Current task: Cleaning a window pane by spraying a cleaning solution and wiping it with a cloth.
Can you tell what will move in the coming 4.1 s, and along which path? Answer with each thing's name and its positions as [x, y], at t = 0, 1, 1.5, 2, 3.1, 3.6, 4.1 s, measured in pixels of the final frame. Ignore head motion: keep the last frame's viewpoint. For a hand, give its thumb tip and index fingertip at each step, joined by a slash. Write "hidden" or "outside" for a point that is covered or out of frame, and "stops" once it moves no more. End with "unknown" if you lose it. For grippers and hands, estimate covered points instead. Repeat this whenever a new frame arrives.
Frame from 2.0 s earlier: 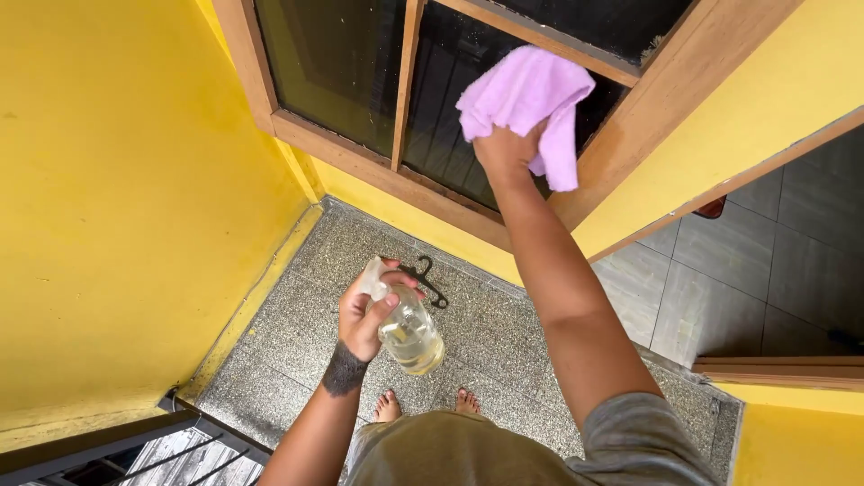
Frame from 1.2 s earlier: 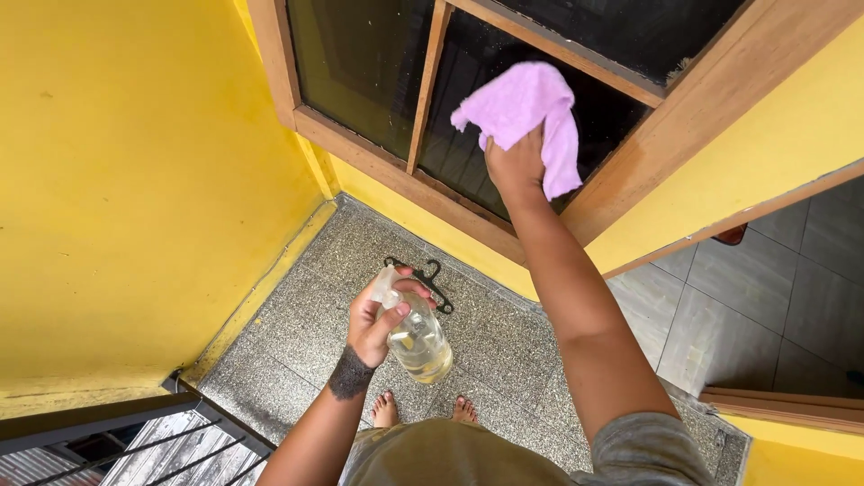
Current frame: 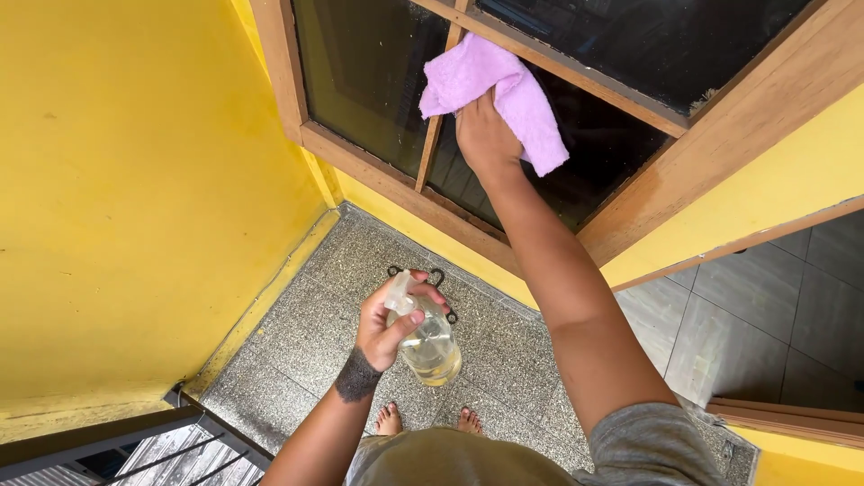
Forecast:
lilac cleaning cloth: [491, 89] [482, 109] [488, 82] [478, 162] [512, 139] [481, 136] [533, 130]
clear plastic spray bottle: [424, 335] [395, 340] [428, 326] [438, 318] [422, 328] [455, 282] [446, 298]
left hand: [422, 314]/[429, 282] [386, 324]/[391, 283] [427, 311]/[437, 275] [439, 303]/[450, 264] [426, 310]/[434, 270] [468, 262]/[471, 219] [456, 277]/[460, 235]
right hand: [465, 106]/[472, 93] [457, 133]/[457, 119] [473, 102]/[476, 89] [467, 173]/[465, 169] [495, 157]/[503, 138] [464, 151]/[461, 137] [507, 149]/[517, 141]

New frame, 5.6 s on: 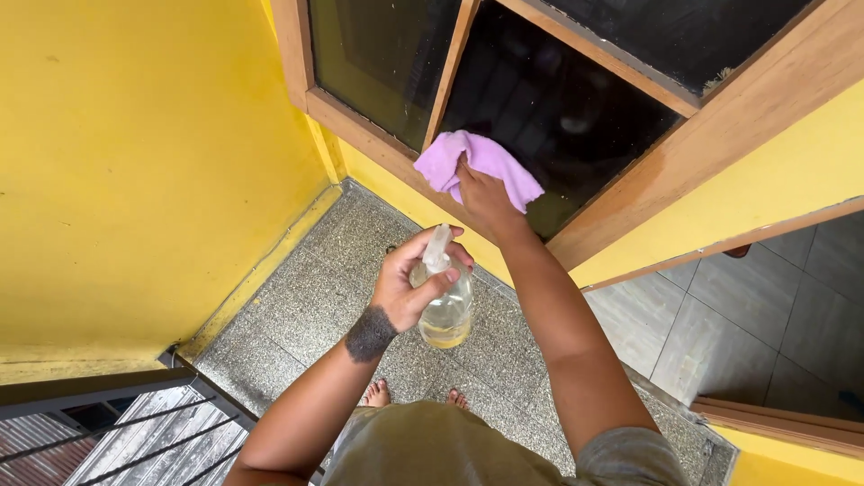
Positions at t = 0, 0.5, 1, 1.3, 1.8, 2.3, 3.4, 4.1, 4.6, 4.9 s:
lilac cleaning cloth: [475, 162] [517, 97] [492, 53] [508, 132] [511, 160] [487, 70] [478, 97] [474, 68] [473, 49] [476, 66]
clear plastic spray bottle: [443, 293] [423, 296] [434, 263] [443, 197] [445, 164] [422, 213] [415, 268] [415, 266] [412, 262] [417, 256]
left hand: [458, 274]/[462, 230] [434, 276]/[437, 232] [444, 230]/[444, 188] [460, 155]/[461, 132] [462, 106]/[466, 82] [427, 165]/[430, 138] [422, 229]/[426, 197] [420, 229]/[427, 202] [419, 226]/[426, 200] [424, 221]/[430, 195]
right hand: [464, 181]/[457, 160] [502, 111]/[503, 91] [477, 71]/[479, 79] [463, 144]/[480, 158] [483, 172]/[486, 179] [474, 82]/[473, 84] [464, 105]/[476, 107] [457, 76]/[458, 87] [492, 39]/[457, 7] [472, 68]/[456, 50]

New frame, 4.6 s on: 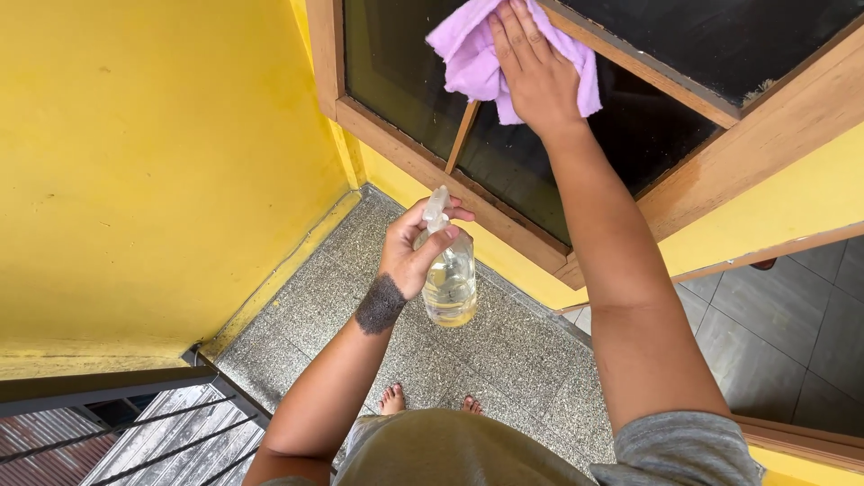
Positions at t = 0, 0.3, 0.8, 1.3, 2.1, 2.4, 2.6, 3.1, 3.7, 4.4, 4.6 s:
lilac cleaning cloth: [506, 57] [508, 73] [492, 132] [506, 71] [496, 139] [578, 124] [612, 139] [535, 82] [504, 152] [591, 114] [601, 122]
clear plastic spray bottle: [447, 265] [452, 259] [455, 270] [449, 277] [441, 275] [463, 280] [480, 282] [449, 275] [436, 287] [464, 287] [451, 285]
left hand: [454, 230]/[461, 204] [460, 225]/[466, 199] [465, 234]/[472, 203] [456, 243]/[461, 220] [444, 239]/[451, 210] [468, 243]/[473, 218] [485, 245]/[492, 219] [455, 241]/[461, 216] [445, 256]/[452, 223] [474, 257]/[484, 232] [458, 254]/[468, 229]
right hand: [525, 47]/[493, 16] [504, 75]/[488, 58] [476, 140]/[472, 127] [517, 59]/[502, 39] [492, 148]/[486, 130] [584, 128]/[591, 107] [589, 167]/[632, 137] [529, 84]/[524, 77] [505, 160]/[501, 143] [584, 118]/[603, 83] [594, 128]/[614, 104]

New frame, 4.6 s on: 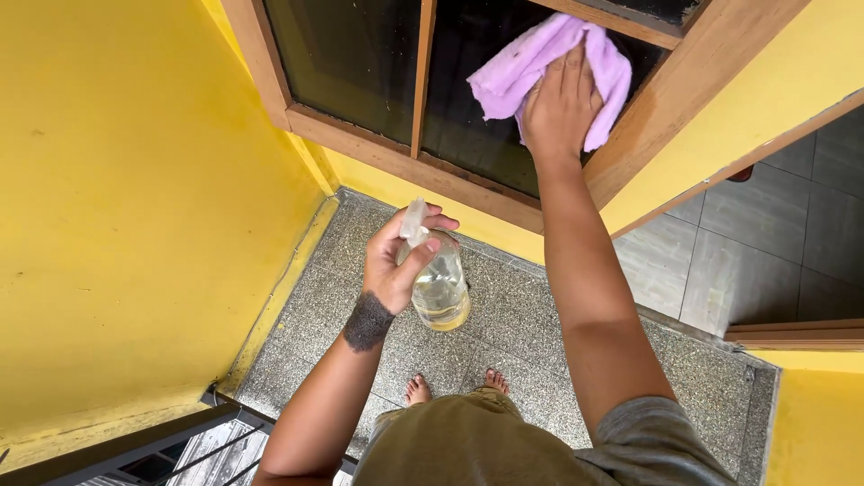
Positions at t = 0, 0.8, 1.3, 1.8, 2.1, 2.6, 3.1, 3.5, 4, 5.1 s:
lilac cleaning cloth: [551, 74] [494, 57] [513, 86] [576, 93] [574, 91] [550, 85] [555, 80] [531, 86] [494, 126] [579, 90]
clear plastic spray bottle: [436, 273] [434, 280] [504, 275] [573, 196] [597, 155] [591, 142] [584, 154] [595, 217] [660, 225] [674, 207]
left hand: [436, 241]/[440, 213] [435, 250]/[440, 221] [508, 242]/[508, 214] [587, 154]/[577, 123] [619, 118]/[580, 86] [600, 100]/[553, 56] [552, 93]/[565, 60] [530, 83]/[511, 53] [515, 121]/[483, 104] [613, 114]/[630, 81]
right hand: [545, 83]/[559, 54] [475, 90]/[483, 61] [519, 100]/[505, 64] [579, 157]/[546, 122] [590, 128]/[577, 95] [590, 155]/[615, 79] [591, 122]/[595, 108] [610, 196]/[620, 166] [670, 211]/[670, 164] [696, 190]/[701, 140]

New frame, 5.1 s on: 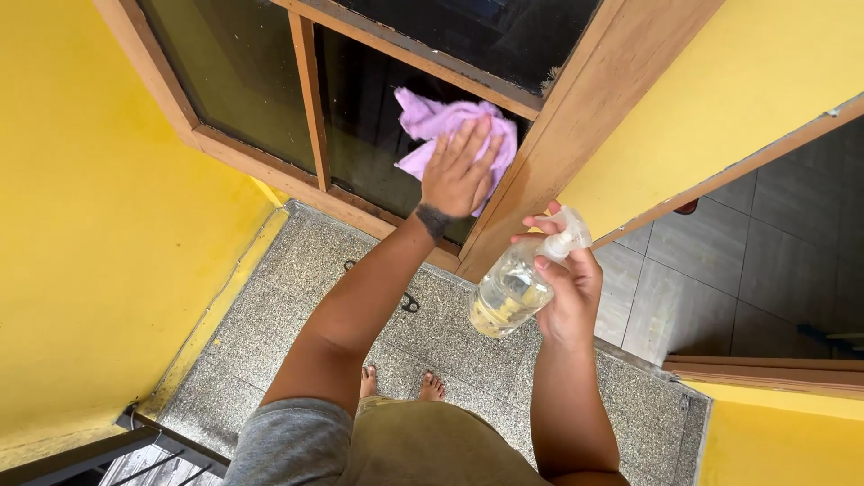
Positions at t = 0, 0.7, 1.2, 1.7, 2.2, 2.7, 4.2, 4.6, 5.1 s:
lilac cleaning cloth: [456, 140] [467, 142] [463, 147] [429, 188] [436, 178] [519, 148] [494, 194] [522, 168] [474, 188]
clear plastic spray bottle: [524, 277] [517, 282] [503, 277] [507, 275] [516, 276] [557, 288] [560, 271] [582, 263] [556, 279]
left hand: [492, 166]/[504, 136] [486, 176]/[501, 165] [492, 180]/[507, 164] [448, 211]/[464, 194] [451, 196]/[458, 173] [544, 163]/[576, 137] [519, 220]/[540, 194] [554, 188]/[587, 165] [446, 188]/[433, 152]
right hand: [541, 262]/[554, 208] [528, 268]/[543, 217] [504, 256]/[524, 212] [513, 240]/[526, 214] [518, 242]/[527, 218] [570, 253]/[575, 234] [570, 233]/[581, 198] [612, 226]/[622, 191] [577, 245]/[588, 212]

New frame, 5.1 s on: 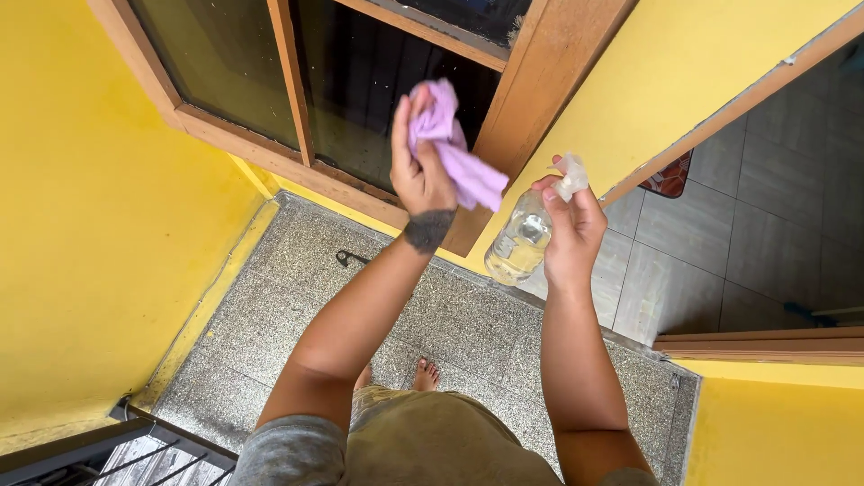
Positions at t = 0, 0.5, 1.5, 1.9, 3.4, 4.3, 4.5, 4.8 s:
lilac cleaning cloth: [448, 142] [474, 129] [357, 89] [428, 106] [333, 66] [382, 132] [415, 149] [438, 140]
clear plastic spray bottle: [529, 227] [530, 227] [465, 201] [437, 194] [422, 193] [450, 209] [449, 212] [443, 217]
left hand: [422, 144]/[407, 106] [495, 151]/[504, 118] [386, 91]/[354, 43] [455, 130]/[453, 88] [356, 63]/[328, 18] [413, 132]/[391, 100] [441, 169]/[443, 136] [439, 159]/[445, 129]
right hand: [547, 192]/[557, 159] [554, 191]/[564, 158] [471, 169]/[476, 145] [451, 156]/[459, 129] [433, 157]/[439, 134] [457, 183]/[455, 150] [457, 184]/[457, 150] [450, 191]/[451, 162]

